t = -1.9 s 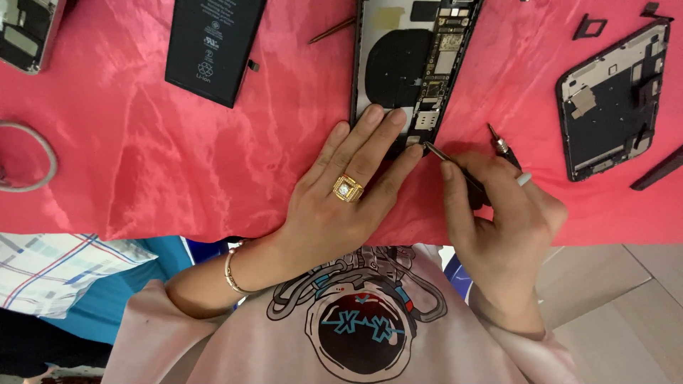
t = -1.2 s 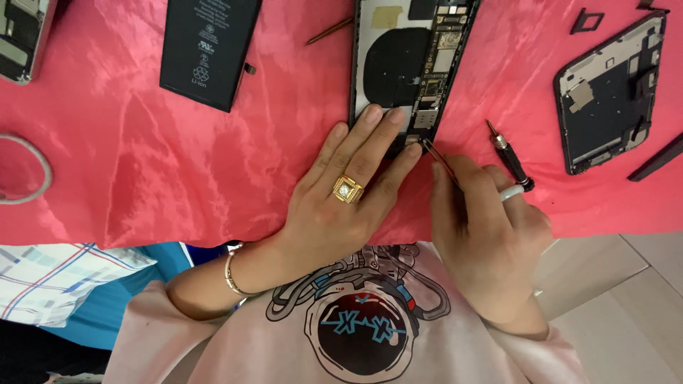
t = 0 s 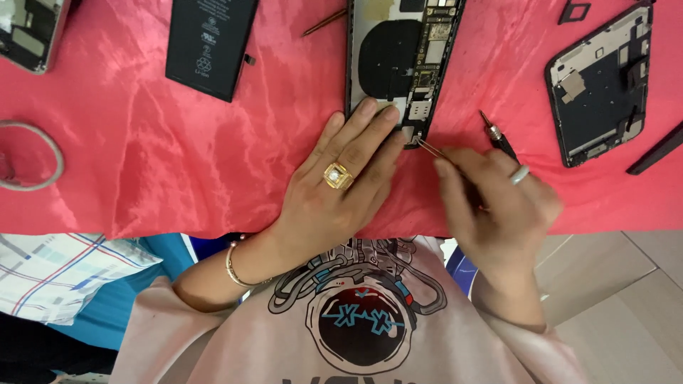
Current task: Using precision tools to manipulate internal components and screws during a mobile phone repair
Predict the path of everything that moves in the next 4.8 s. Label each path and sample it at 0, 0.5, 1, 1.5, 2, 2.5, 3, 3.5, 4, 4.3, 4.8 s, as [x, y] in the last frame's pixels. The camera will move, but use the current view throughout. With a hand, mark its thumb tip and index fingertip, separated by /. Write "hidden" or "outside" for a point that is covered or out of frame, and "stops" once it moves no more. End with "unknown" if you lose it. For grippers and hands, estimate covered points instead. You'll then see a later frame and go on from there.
metal tweezers: [448, 163] [477, 196] [464, 207] [483, 221] [438, 237] [430, 261] [426, 287] [424, 283] [424, 185] [414, 166] [410, 160]
left hand: [389, 160]/[406, 133] [428, 209]/[437, 194] [418, 212]/[419, 202] [439, 239]/[447, 225] [398, 252]/[405, 255] [382, 254]/[385, 253] [395, 282]/[396, 273] [393, 281]/[394, 274] [342, 175]/[359, 168] [348, 150]/[361, 144] [338, 152]/[359, 137]
right hand: [442, 155]/[446, 158] [457, 192]/[455, 188] [444, 203]/[446, 201] [469, 218]/[463, 215] [418, 240]/[416, 236] [420, 259]/[425, 251] [420, 274]/[423, 284] [414, 267]/[419, 277] [412, 175]/[411, 177] [403, 156]/[407, 157] [402, 153]/[406, 154]

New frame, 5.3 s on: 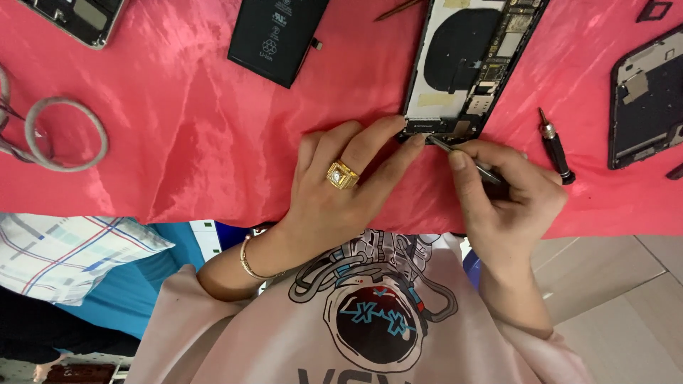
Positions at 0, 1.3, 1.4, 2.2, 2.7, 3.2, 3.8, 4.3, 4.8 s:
metal tweezers: [465, 160] [497, 182] [496, 186] hidden hidden hidden hidden hidden hidden
black precision screwdriver: [555, 146] [555, 146] [555, 146] [481, 197] [478, 186] [478, 184] [478, 183] [481, 174] [470, 159]
open black phone chassis: [470, 49] [474, 55] [474, 61] [480, 53] [477, 50] [475, 54] [474, 54] [469, 59] [467, 63]
left hand: [389, 155]/[421, 135] [404, 148]/[427, 141] [408, 150]/[431, 144] [407, 148]/[443, 141] [404, 151]/[439, 138] [402, 150]/[436, 142] [391, 157]/[431, 147] [388, 161]/[425, 153] [388, 157]/[419, 155]
right hand: [460, 149]/[461, 153] [495, 179]/[504, 173] [490, 178]/[509, 171] [473, 198]/[480, 185] [474, 180]/[477, 170] [474, 182]/[477, 172] [469, 191]/[473, 177] [464, 191]/[471, 187] [451, 188]/[490, 202]

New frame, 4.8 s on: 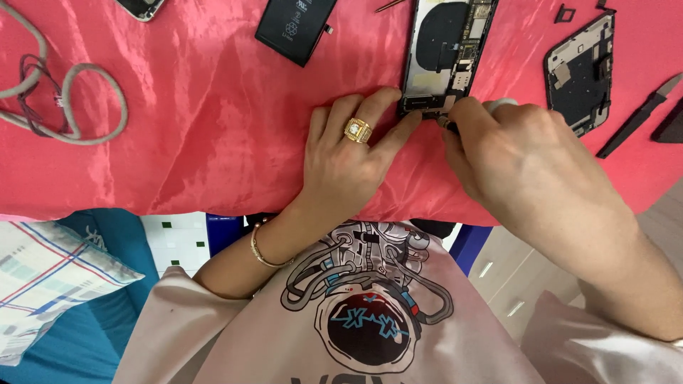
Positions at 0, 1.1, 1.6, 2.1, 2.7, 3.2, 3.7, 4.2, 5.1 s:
black precision screwdriver: [452, 127] [437, 124] [436, 123] [437, 120] [438, 123] [435, 119] [429, 116] [469, 137] [517, 138]
open black phone chassis: [448, 34] [441, 34] [441, 33] [441, 32] [441, 35] [441, 36] [436, 35] [449, 31] [458, 20]
left hand: [391, 114]/[418, 107] [382, 120]/[405, 114] [382, 120]/[406, 111] [380, 120]/[404, 110] [377, 120]/[405, 109] [380, 118]/[404, 111] [379, 115]/[396, 102] [394, 114]/[404, 98] [493, 126]/[520, 113]
right hand: [446, 133]/[479, 140] [469, 134]/[474, 153] [490, 137]/[463, 142] [449, 130]/[472, 145] [446, 125]/[476, 148] [468, 135]/[468, 153] [477, 136]/[461, 144] [465, 140]/[475, 147] [532, 151]/[553, 129]

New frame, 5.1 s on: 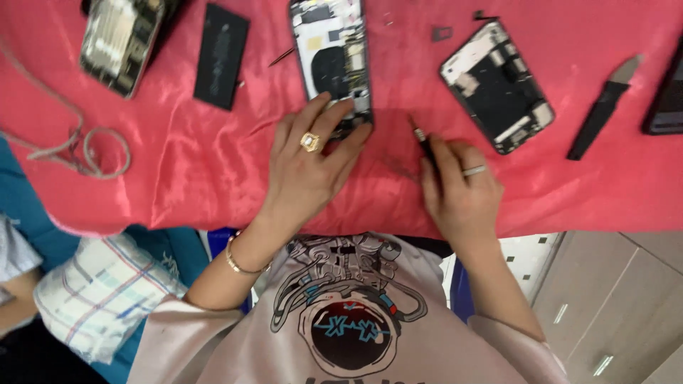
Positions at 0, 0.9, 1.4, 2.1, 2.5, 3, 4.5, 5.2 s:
metal tweezers: [403, 171] [407, 156] [408, 144] [526, 135] [516, 123] [511, 118] [503, 135] [423, 193]
left hand: [358, 138]/[366, 125] [449, 72]/[469, 57] [465, 40]/[469, 46] [483, 19]/[475, 12] [474, 33]/[475, 40] [468, 45]/[474, 46] [435, 114]/[440, 86] [365, 172]/[362, 159]
right hand: [428, 158]/[436, 135] [411, 157]/[413, 156] [418, 148]/[416, 147] [530, 146]/[535, 119] [518, 124]/[524, 119] [512, 119]/[517, 117] [499, 132]/[498, 135] [419, 195]/[424, 187]

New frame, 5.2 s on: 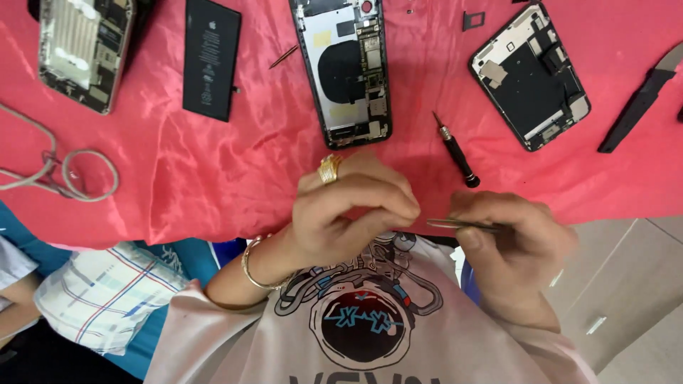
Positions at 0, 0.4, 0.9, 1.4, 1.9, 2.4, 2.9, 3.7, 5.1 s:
metal tweezers: [470, 225] [438, 261] [428, 271] [443, 201] [438, 181] [458, 182] [455, 180] [388, 159] [377, 158]
open black phone chassis: [348, 64] [348, 64] [348, 64] [348, 64] [347, 95] [352, 110] [387, 174] [379, 168] [379, 167]
left hand: [413, 218]/[411, 206] [400, 261]/[400, 247] [395, 272]/[395, 256] [324, 144]/[379, 118] [333, 105]/[358, 90] [332, 146]/[362, 82] [397, 192]/[379, 142] [361, 175]/[354, 152] [359, 174]/[350, 155]
right hand: [466, 229]/[466, 213] [436, 257]/[443, 247] [431, 260]/[431, 259] [436, 196]/[438, 196] [431, 176]/[426, 176] [454, 178]/[449, 177] [459, 175]/[453, 181] [384, 151]/[386, 153] [373, 154]/[376, 150]

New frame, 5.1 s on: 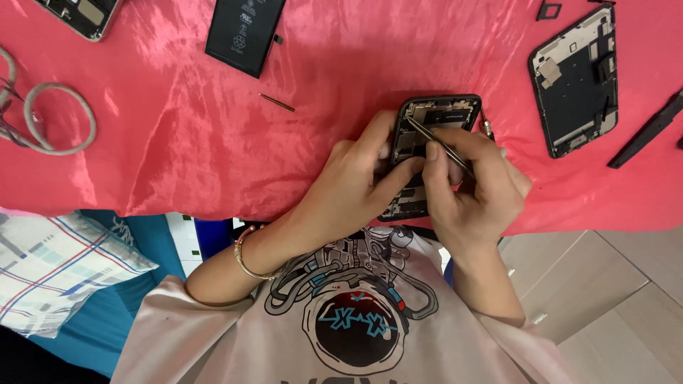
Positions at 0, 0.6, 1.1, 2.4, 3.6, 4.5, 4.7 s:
metal tweezers: [441, 146] [432, 148] [427, 148] [440, 149] [440, 151] [438, 157] [437, 157]

